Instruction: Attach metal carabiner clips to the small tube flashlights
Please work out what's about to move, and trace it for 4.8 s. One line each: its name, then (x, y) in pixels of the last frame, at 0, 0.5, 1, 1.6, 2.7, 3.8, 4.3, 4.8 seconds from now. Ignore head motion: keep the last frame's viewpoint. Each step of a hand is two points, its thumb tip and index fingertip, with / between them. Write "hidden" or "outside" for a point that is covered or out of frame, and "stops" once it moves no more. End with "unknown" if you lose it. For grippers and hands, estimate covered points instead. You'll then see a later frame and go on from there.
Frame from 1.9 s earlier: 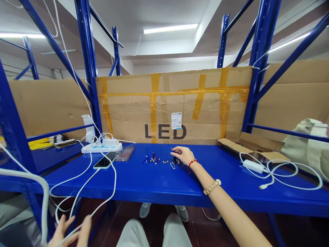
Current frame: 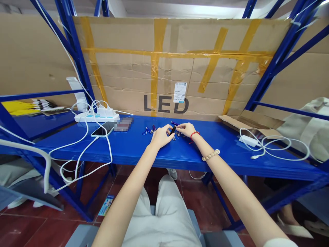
small black tube flashlight: (171, 131) (170, 127) (169, 125) (169, 127) stops
left hand: (174, 134)/(173, 131) (172, 131)/(170, 128) (170, 128)/(169, 125) (170, 130)/(171, 126) stops

